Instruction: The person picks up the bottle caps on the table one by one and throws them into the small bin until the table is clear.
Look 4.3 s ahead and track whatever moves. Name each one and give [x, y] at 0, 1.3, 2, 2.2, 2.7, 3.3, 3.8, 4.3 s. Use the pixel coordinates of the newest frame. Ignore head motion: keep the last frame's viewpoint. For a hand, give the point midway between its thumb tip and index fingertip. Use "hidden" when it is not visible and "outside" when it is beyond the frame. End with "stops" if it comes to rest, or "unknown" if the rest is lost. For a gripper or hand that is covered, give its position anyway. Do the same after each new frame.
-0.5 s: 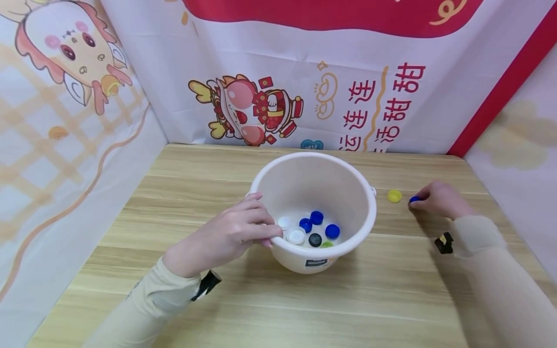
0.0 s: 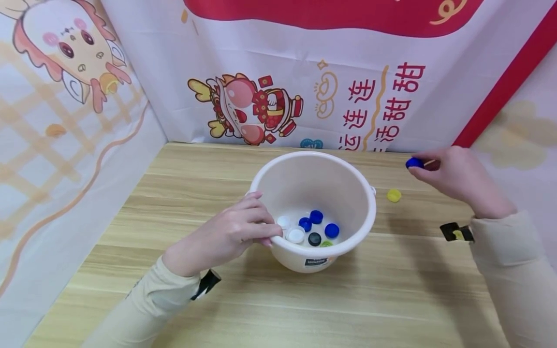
blue bottle cap: [414, 163] [339, 161] [311, 239] hidden hidden hidden hidden hidden
right hand: [403, 166] [328, 166] [323, 171] [331, 166] [364, 149] [389, 172] [386, 194] [387, 196]

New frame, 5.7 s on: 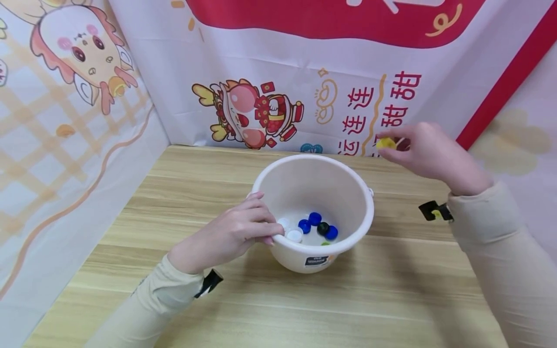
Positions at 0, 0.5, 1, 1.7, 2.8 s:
yellow bottle cap: [386, 144] [358, 135] [343, 143] [320, 157] [293, 213]
right hand: [371, 148] [346, 142] [328, 149] [306, 162] unknown

